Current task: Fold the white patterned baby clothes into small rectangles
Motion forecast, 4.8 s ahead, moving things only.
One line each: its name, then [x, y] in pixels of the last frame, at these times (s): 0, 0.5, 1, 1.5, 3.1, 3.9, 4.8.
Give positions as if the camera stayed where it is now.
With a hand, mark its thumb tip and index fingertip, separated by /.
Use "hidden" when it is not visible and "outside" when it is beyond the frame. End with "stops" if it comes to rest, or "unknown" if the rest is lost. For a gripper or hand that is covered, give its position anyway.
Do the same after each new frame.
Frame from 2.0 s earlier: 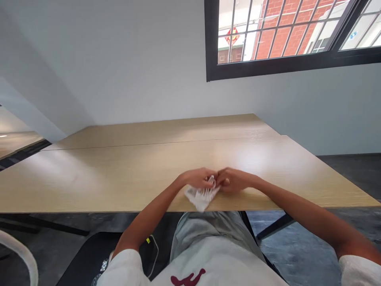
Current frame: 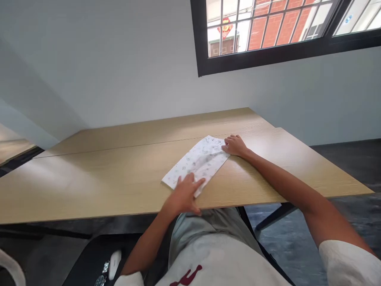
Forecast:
white patterned baby pants: [198, 162] [190, 159] [200, 169] [204, 168] [203, 145] [205, 156] [205, 156]
left hand: [201, 214]/[206, 178] [168, 176]/[170, 164] [191, 180]/[194, 154] [191, 172]/[189, 150] [172, 139]/[173, 139] [173, 161]/[178, 157] [199, 164]/[198, 154]
right hand: [223, 146]/[227, 146] [220, 170]/[225, 166] [225, 161]/[234, 160] [228, 163]/[222, 147] [233, 134]/[233, 136] [235, 148]/[232, 143] [219, 161]/[214, 154]

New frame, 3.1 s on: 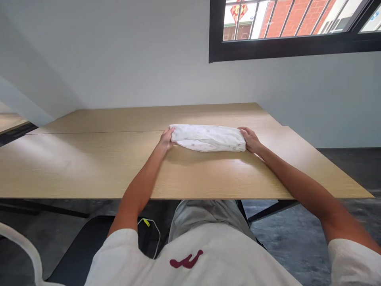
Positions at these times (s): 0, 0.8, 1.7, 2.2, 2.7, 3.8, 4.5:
white patterned baby pants: [208, 137] [209, 148] [209, 149] [211, 160] [217, 166] [214, 163] [216, 162]
left hand: [176, 128]/[177, 128] [176, 150]/[181, 147] [202, 156]/[201, 146] [207, 175]/[205, 171] [207, 198]/[229, 193] [211, 145]/[217, 140] [203, 168]/[211, 165]
right hand: [240, 129]/[239, 131] [241, 144]/[238, 138] [223, 155]/[218, 147] [231, 146]/[231, 144] [228, 152]/[223, 143] [228, 152]/[220, 153] [226, 169]/[219, 161]

